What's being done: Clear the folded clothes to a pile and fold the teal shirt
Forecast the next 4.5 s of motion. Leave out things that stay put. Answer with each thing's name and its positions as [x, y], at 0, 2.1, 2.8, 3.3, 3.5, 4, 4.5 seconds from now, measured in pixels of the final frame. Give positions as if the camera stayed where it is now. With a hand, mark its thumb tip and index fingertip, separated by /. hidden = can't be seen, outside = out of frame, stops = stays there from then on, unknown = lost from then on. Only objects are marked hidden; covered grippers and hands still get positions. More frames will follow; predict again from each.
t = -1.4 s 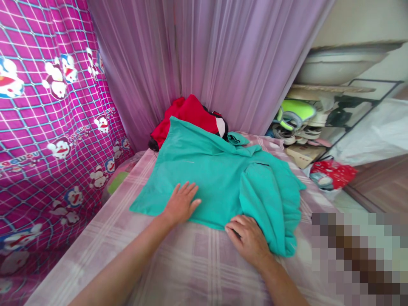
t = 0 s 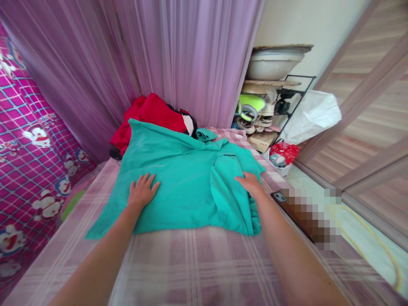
teal shirt: [188, 183] [188, 193] [192, 195] [192, 194] [190, 194] [191, 194] [195, 193]
right hand: [235, 175]/[236, 173] [258, 197]/[260, 188] [264, 222]/[255, 195] [247, 181]/[243, 176] [204, 183]/[202, 171] [243, 175]/[248, 168] [235, 177]/[235, 170]

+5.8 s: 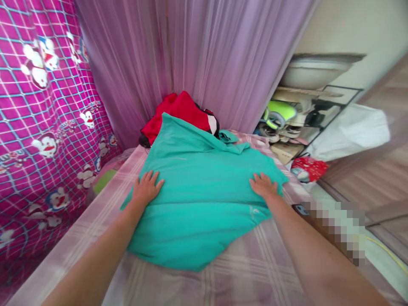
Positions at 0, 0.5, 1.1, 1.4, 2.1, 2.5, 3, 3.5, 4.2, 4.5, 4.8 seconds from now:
left hand: [163, 181]/[158, 172] [162, 181]/[157, 171] [183, 172]/[178, 165] [214, 167]/[209, 159] [162, 163]/[158, 156] [172, 176]/[173, 168] [165, 177]/[165, 168] [164, 176]/[164, 167] [140, 186]/[140, 180] [136, 188]/[136, 184] [135, 188]/[136, 184]
right hand: [251, 178]/[254, 174] [194, 170]/[195, 163] [251, 171]/[254, 166] [252, 171]/[255, 167] [252, 171]/[255, 167] [252, 171]/[255, 167] [253, 170]/[256, 166] [232, 188]/[233, 179] [256, 192]/[256, 185] [264, 201]/[262, 194] [267, 201]/[265, 195]

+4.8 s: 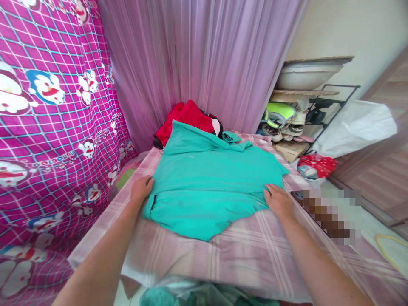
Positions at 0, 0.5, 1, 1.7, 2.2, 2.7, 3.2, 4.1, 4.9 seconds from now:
teal shirt: [210, 181] [213, 182] [215, 182] [216, 183] [211, 179] [207, 181] [212, 168] [219, 167] [217, 153]
left hand: [152, 180]/[152, 177] [152, 182]/[152, 178] [152, 182]/[152, 179] [153, 181]/[152, 179] [152, 182]/[152, 178] [152, 182]/[153, 180] [153, 181]/[153, 180] [164, 190]/[164, 189] [169, 148]/[167, 143]
right hand: [266, 190]/[265, 186] [266, 191]/[264, 187] [266, 194]/[265, 189] [266, 192]/[265, 188] [247, 181]/[242, 180] [186, 202]/[189, 201] [269, 156]/[270, 155] [305, 186]/[307, 187] [271, 121]/[272, 121]

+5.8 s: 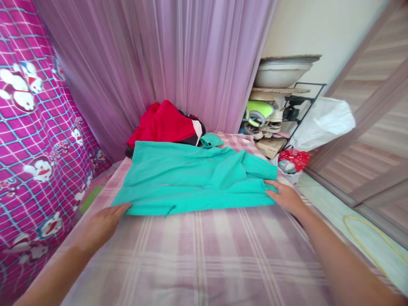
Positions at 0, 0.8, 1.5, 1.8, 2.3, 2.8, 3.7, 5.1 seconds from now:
teal shirt: [198, 180] [196, 188] [198, 187] [196, 186] [193, 187] [192, 188] [198, 185] [190, 188]
left hand: [116, 217]/[130, 207] [140, 200]/[136, 198] [136, 205]/[134, 198] [136, 205]/[133, 198] [134, 204]/[131, 201] [139, 192]/[134, 191] [208, 139]/[207, 141] [212, 192]/[207, 179]
right hand: [265, 190]/[261, 183] [240, 161]/[239, 155] [247, 151]/[247, 151] [223, 144]/[219, 132] [239, 178]/[245, 175] [240, 181]/[243, 181] [242, 185]/[242, 187] [247, 183]/[247, 178]

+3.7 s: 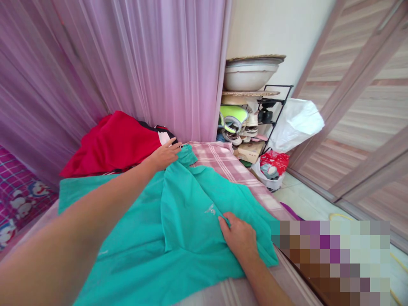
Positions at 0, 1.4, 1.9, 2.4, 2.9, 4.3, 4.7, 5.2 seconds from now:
teal shirt: [163, 229] [150, 236] [160, 233] [171, 224] [172, 224] [157, 234] [153, 236] [150, 241]
left hand: [174, 159]/[174, 161] [182, 238]/[177, 214] [180, 234]/[179, 216] [182, 237]/[178, 218] [182, 237]/[179, 218] outside/[67, 278] outside/[66, 277] outside/[67, 274]
right hand: [222, 217]/[223, 218] [228, 214]/[227, 206] [194, 223]/[194, 209] [184, 205]/[182, 195] [204, 231]/[203, 214] [214, 241]/[214, 223] [221, 244]/[220, 226] [216, 245]/[218, 224]

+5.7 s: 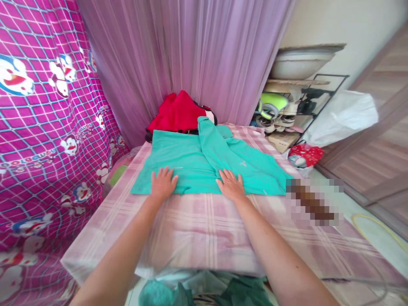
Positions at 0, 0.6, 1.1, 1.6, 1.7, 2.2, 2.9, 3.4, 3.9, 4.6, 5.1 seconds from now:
teal shirt: [207, 166] [206, 166] [205, 166] [205, 166] [205, 166] [206, 165] [208, 165] [210, 164] [210, 163] [209, 165] [199, 165]
left hand: [178, 177]/[174, 171] [182, 183]/[182, 175] [182, 184]/[183, 175] [182, 184]/[181, 174] [182, 184]/[181, 175] [178, 171]/[178, 173] [182, 170]/[182, 168] [148, 179]/[149, 176] [147, 179]/[146, 178] [120, 173]/[118, 174] unknown
right hand: [218, 179]/[220, 171] [220, 177]/[220, 171] [216, 178]/[217, 177] [218, 165]/[218, 165] [218, 164]/[217, 162] [224, 178]/[222, 175] [223, 179]/[223, 172] [224, 179]/[223, 173] [224, 179]/[223, 172] [223, 178]/[223, 172] [241, 180]/[244, 172]

